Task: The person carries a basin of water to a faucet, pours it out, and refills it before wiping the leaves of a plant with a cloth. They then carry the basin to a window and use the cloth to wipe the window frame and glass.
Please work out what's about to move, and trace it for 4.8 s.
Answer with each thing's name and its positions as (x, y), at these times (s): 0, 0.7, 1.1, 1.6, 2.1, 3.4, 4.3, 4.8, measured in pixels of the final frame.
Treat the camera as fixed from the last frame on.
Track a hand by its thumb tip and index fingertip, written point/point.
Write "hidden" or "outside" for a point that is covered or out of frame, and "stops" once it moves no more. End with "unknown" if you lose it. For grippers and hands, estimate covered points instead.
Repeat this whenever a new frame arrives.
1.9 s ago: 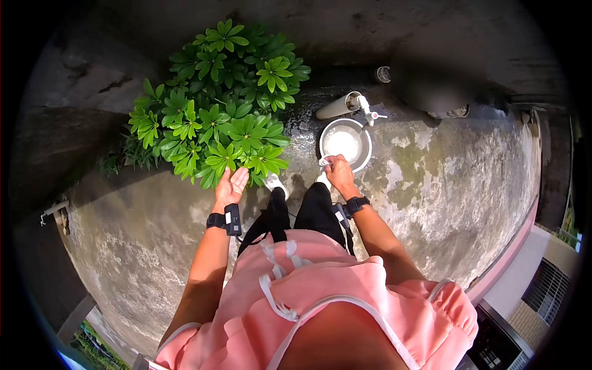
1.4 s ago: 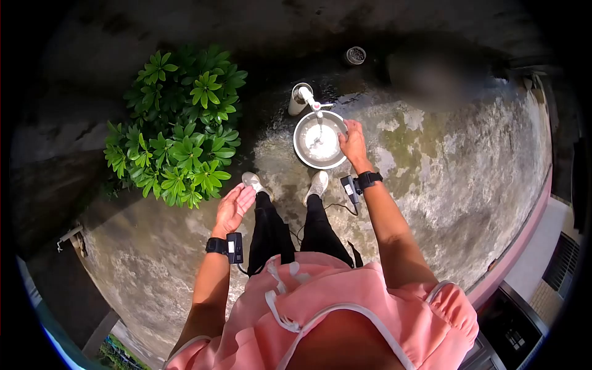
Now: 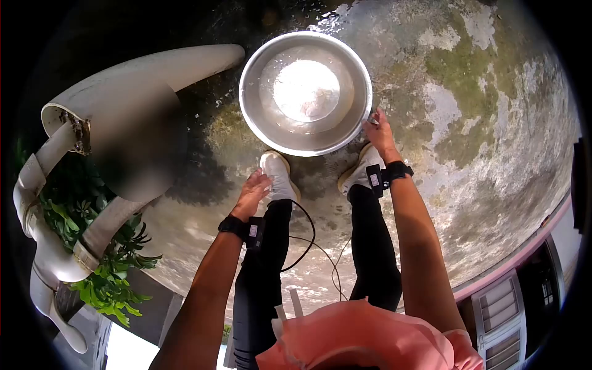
round metal basin: (305, 93) (311, 104) (425, 268) hidden hidden hidden hidden hidden
left hand: (269, 179)/(262, 169) (260, 172)/(257, 146) (284, 363)/(294, 311) unknown
right hand: (363, 121)/(375, 110) (380, 101)/(385, 98) (474, 263)/(478, 258) outside/(500, 368) (514, 343)/(514, 343) (554, 288)/(554, 289) unknown

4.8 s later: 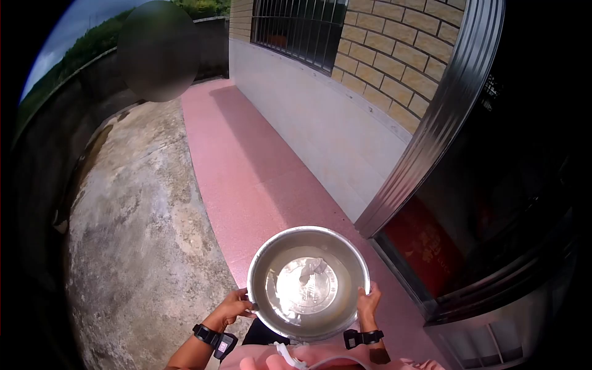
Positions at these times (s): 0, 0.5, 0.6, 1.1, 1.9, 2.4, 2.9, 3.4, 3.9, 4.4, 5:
round metal basin: (308, 283) (290, 168) (285, 154) (267, 108) (256, 90) (261, 106) (267, 132) (270, 151) (270, 162) stops
small white cloth: (313, 270) (313, 270) (313, 270) (313, 270) (313, 270) (313, 270) (313, 270) (313, 270) (313, 270) (264, 158) (272, 146)
left hand: (252, 305)/(255, 294) (247, 166)/(249, 168) (246, 152)/(247, 154) (243, 104)/(244, 105) (239, 81)/(241, 84) (247, 94)/(247, 99) (256, 119)/(257, 124) (261, 136)/(264, 141) (262, 145)/(265, 150) (263, 146)/(264, 150) (268, 121)/(268, 125)
right hand: (359, 288)/(363, 284) (328, 169)/(331, 167) (320, 151)/(323, 150) (292, 104)/(295, 104) (273, 88)/(275, 89) (274, 107)/(275, 108) (278, 136)/(279, 137) (275, 157)/(273, 159) (273, 169)/(272, 171) (262, 158)/(266, 160) (272, 145)/(271, 146)

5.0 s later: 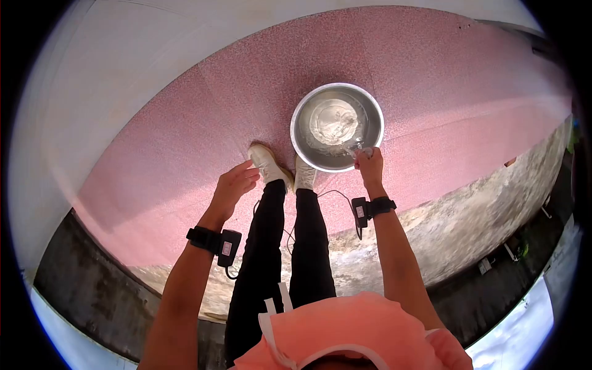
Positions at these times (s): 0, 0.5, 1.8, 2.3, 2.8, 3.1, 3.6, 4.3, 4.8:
small white cloth: (361, 152) (404, 175) hidden outside hidden hidden hidden hidden hidden
left hand: (248, 175)/(251, 163) (176, 317)/(170, 288) outside/(97, 358) (84, 363)/(76, 352) unknown
right hand: (359, 152)/(360, 151) (404, 196)/(407, 190) (458, 327)/(445, 298) outside unknown

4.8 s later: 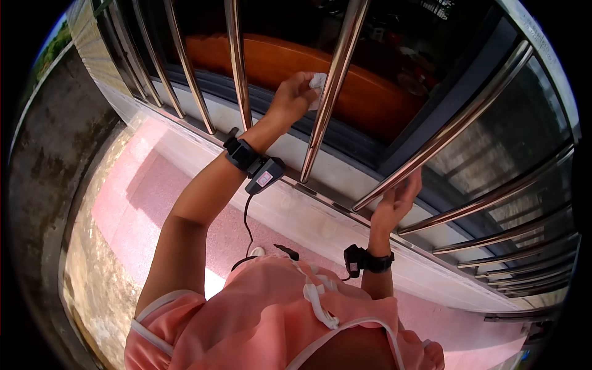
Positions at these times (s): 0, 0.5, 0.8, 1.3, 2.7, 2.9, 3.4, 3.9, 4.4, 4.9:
small white cloth: (317, 89) (325, 66) (361, 87) (378, 129) (378, 118) (383, 99) (417, 76) (409, 124) (388, 147) (382, 145)
gray-framed sliding window pane: (509, 143) (509, 150) (500, 143) (473, 131) (490, 117) stops
left hand: (321, 89)/(322, 84) (334, 71)/(333, 63) (364, 87)/(365, 80) (368, 117)/(370, 118) (365, 78)/(373, 79) (367, 55)/(375, 55) (415, 69)/(419, 70) (406, 110)/(406, 112) (385, 132)/(383, 136) (375, 126)/(372, 129)
right hand: (391, 181)/(413, 164) (393, 180)/(412, 162) (384, 182)/(402, 158) (366, 172)/(365, 152) (367, 168)/(359, 154) (366, 169)/(358, 156) (364, 172)/(359, 158) (363, 174)/(356, 155) (361, 164)/(347, 153) (360, 172)/(349, 154)

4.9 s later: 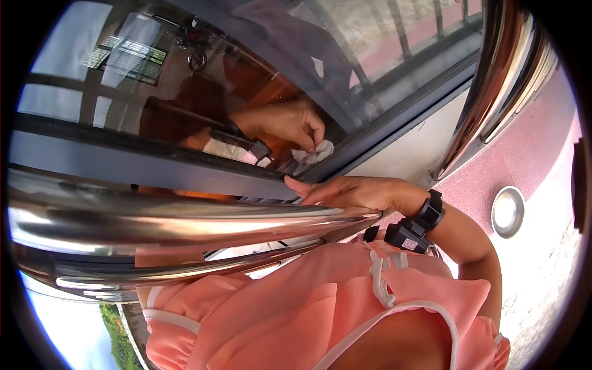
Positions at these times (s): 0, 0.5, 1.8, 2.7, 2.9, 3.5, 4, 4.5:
small white cloth: (314, 154) hidden (286, 170) (283, 166) (282, 163) (334, 141) stops
left hand: (283, 158)/(290, 156) (275, 164)/(281, 162) (276, 162)/(285, 161) (283, 161)/(295, 164) (284, 164)/(295, 166) (319, 143)/(329, 142) (309, 155)/(337, 146) (303, 144)/(332, 140)
right hand: (323, 216)/(301, 209) (317, 211)/(305, 205) (336, 178)/(322, 189) (339, 182)/(329, 186) (343, 185)/(330, 192) (346, 185)/(333, 192) (347, 186)/(333, 193) (347, 185)/(337, 189)

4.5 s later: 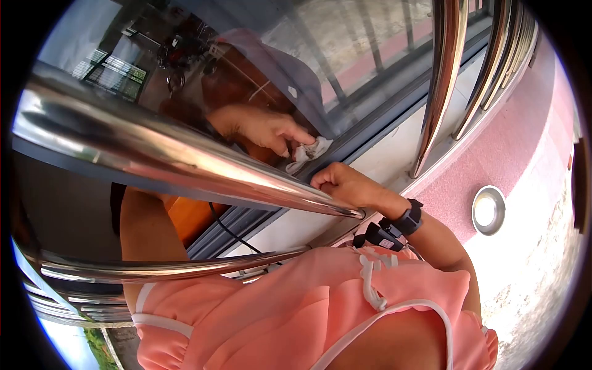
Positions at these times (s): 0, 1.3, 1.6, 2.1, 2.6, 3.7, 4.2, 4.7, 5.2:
small white cloth: (310, 153) (272, 158) (239, 143) (153, 92) hidden (95, 154) (178, 200) (191, 254) (201, 273)
left hand: (282, 154)/(309, 150) (261, 150)/(265, 151) (238, 123)/(243, 123) (123, 109)/(130, 102) (95, 156)/(102, 152) (102, 178)/(74, 158) (192, 220)/(178, 212) (199, 265)/(186, 256) (211, 284)/(197, 276)
right hand: (325, 192)/(316, 197) (317, 197)/(309, 196) (314, 195)/(307, 198) (313, 189)/(300, 192) (307, 199)/(300, 206) (307, 194)/(295, 198) (305, 249)/(288, 249) (300, 224)/(294, 224) (446, 264)/(435, 250)

